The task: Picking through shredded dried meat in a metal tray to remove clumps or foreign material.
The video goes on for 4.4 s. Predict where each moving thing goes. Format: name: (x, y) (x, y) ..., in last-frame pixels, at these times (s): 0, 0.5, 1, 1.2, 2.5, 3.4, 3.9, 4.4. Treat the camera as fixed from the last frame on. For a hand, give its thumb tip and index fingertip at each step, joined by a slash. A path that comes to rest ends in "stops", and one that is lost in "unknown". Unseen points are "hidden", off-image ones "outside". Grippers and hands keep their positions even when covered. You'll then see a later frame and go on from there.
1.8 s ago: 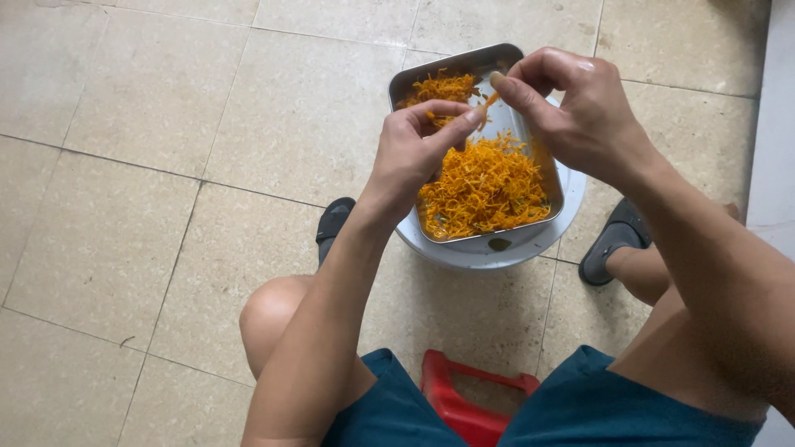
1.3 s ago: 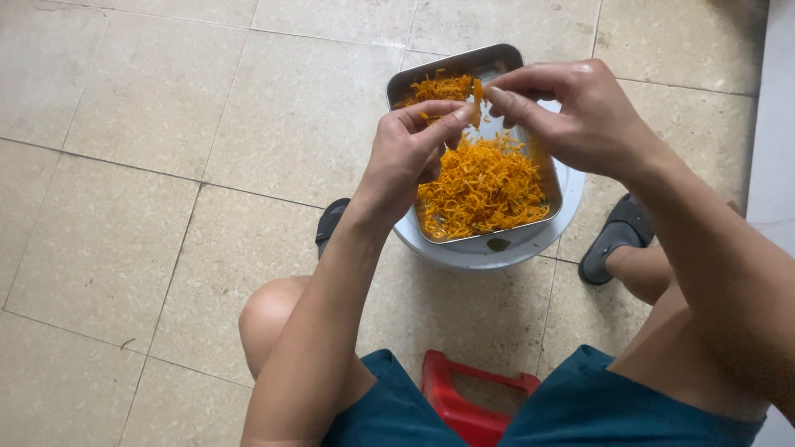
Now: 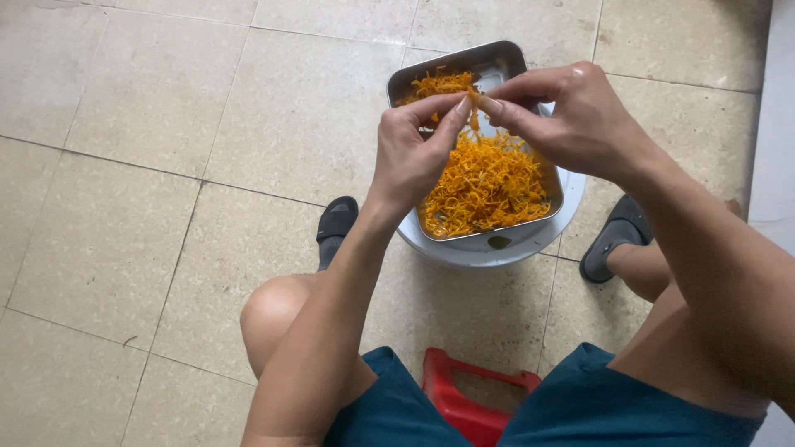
left hand: (469, 111)/(473, 99) (452, 110)/(460, 98) (475, 113)/(478, 100) (475, 117)/(479, 104) (465, 113)/(474, 112) (467, 113)/(478, 112) (456, 105)/(468, 103) (459, 107)/(475, 104)

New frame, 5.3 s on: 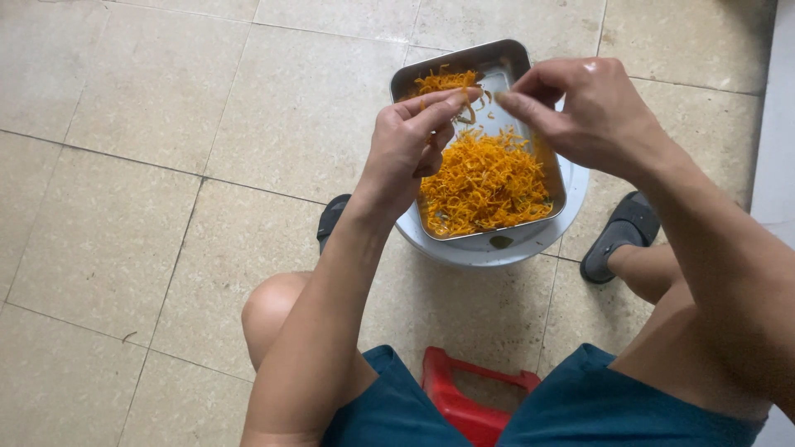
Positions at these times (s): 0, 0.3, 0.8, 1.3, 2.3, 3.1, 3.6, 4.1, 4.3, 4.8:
small bunch of orange shredded dried meat: (466, 103) (475, 103) (485, 93) (489, 96) (499, 75) (482, 98) (484, 99) (469, 116) (459, 125) hidden
left hand: (457, 103)/(474, 95) (460, 105)/(477, 96) (481, 117)/(489, 90) (480, 115)/(485, 102) (450, 105)/(452, 90) (473, 107)/(475, 102) (479, 114)/(481, 107) (461, 119)/(460, 116) (454, 127)/(453, 131) (463, 99)/(477, 150)
right hand: (508, 103)/(516, 105) (494, 127)/(487, 110) (492, 111)/(490, 105) (499, 106)/(494, 100) (507, 93)/(502, 82) (501, 106)/(500, 93) (496, 111)/(493, 100) (497, 108)/(498, 99) (514, 105)/(514, 95) (525, 126)/(506, 107)

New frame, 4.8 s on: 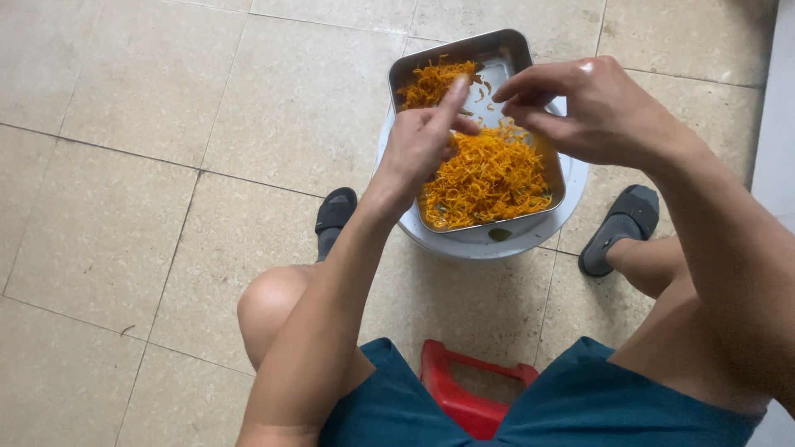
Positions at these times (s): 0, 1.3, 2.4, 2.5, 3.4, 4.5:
small bunch of orange shredded dried meat: hidden (469, 294) (457, 114) (460, 112) (472, 125) (508, 89)
left hand: (462, 89)/(475, 142) (458, 281)/(478, 293) (438, 101)/(469, 106) (440, 99)/(473, 105) (463, 96)/(490, 117) (497, 100)/(503, 93)
right hand: (524, 118)/(505, 98) (469, 297)/(474, 298) (480, 105)/(481, 112) (487, 104)/(487, 109) (480, 132)/(474, 116) (519, 82)/(515, 90)

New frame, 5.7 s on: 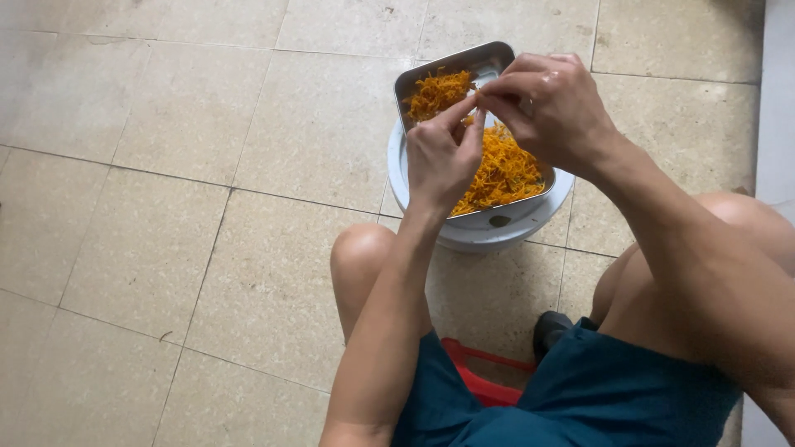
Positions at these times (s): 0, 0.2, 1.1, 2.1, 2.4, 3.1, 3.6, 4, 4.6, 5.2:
small bunch of orange shredded dried meat: (478, 94) (481, 92) (479, 95) (471, 92) (473, 96) (479, 94) (471, 93) (456, 104) (448, 126) (479, 102)
left hand: (478, 118)/(476, 97) (480, 109)/(477, 103) (477, 111)/(475, 96) (468, 109)/(467, 96) (469, 111)/(470, 100) (475, 113)/(476, 94) (459, 108)/(458, 89) (449, 119)/(446, 99) (438, 92)/(467, 101) (471, 113)/(476, 112)
right hand: (481, 99)/(482, 98) (491, 94)/(489, 89) (488, 95)/(492, 103) (490, 98)/(488, 92) (481, 108)/(477, 99) (493, 97)/(491, 102) (484, 95)/(487, 96) (499, 96)/(490, 92) (493, 110)/(482, 94) (492, 84)/(498, 91)

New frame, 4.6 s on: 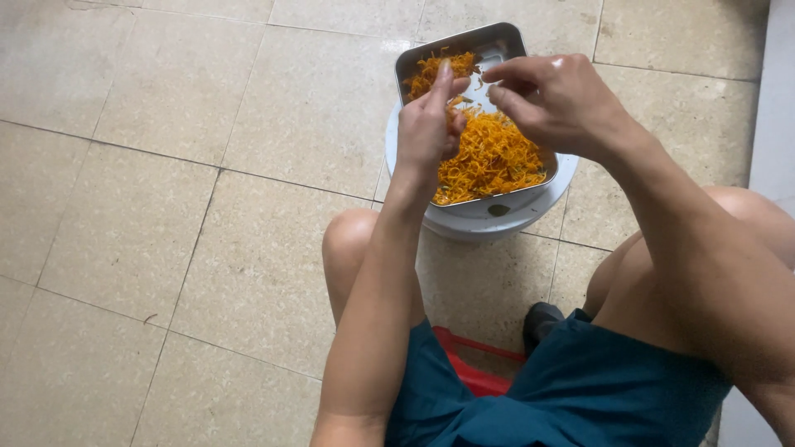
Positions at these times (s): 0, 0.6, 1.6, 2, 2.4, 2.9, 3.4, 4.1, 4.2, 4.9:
small bunch of orange shredded dried meat: (452, 109) (487, 84) (511, 28) (494, 57) (489, 68) (484, 72) (482, 71) (479, 72) (483, 74) (460, 81)
left hand: (444, 71)/(472, 83) (478, 95)/(483, 95) (449, 79)/(469, 87) (481, 96)/(478, 107) (481, 97)/(475, 67) (481, 91)/(480, 88) (467, 87)/(469, 81) (471, 88)/(473, 81) (477, 91)/(479, 86) (454, 86)/(453, 81)
right hand: (500, 94)/(488, 77) (501, 65)/(506, 74) (527, 29)/(531, 33) (514, 59)/(513, 56) (506, 70)/(507, 68) (495, 84)/(494, 79) (501, 72)/(498, 67) (496, 83)/(492, 72) (494, 86)/(491, 77) (507, 68)/(517, 60)

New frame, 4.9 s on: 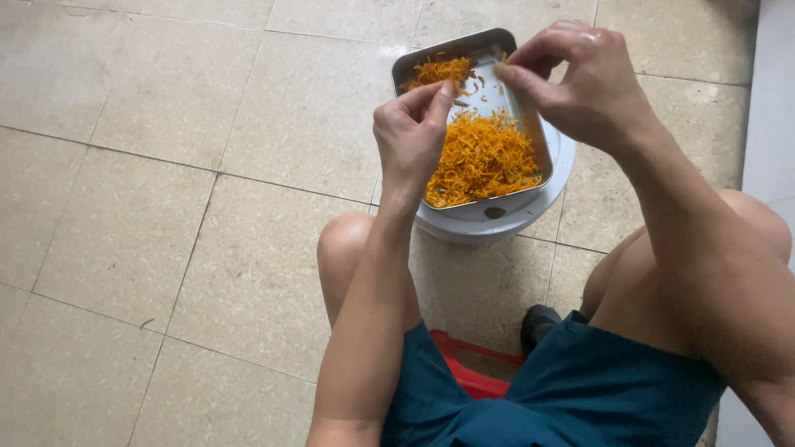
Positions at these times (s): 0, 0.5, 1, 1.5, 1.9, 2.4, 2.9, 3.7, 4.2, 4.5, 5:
small bunch of orange shredded dried meat: (455, 87) (473, 84) (477, 84) (475, 84) (509, 45) (470, 86) (472, 83) (478, 87) (475, 83) (503, 61) hidden
left hand: (449, 91)/(448, 87) (471, 99)/(472, 95) (474, 100)/(472, 88) (463, 100)/(464, 83) (440, 96)/(435, 82) (460, 100)/(463, 85) (467, 100)/(467, 87) (471, 104)/(472, 87) (464, 97)/(468, 79) (442, 109)/(444, 94) (460, 112)/(465, 110)
right hand: (501, 73)/(510, 66) (485, 97)/(478, 86) (490, 98)/(485, 91) (492, 89)/(490, 89) (517, 53)/(514, 47) (484, 95)/(481, 90) (484, 99)/(480, 92) (488, 98)/(485, 91) (485, 92)/(484, 90) (509, 67)/(509, 57) (504, 108)/(492, 99)

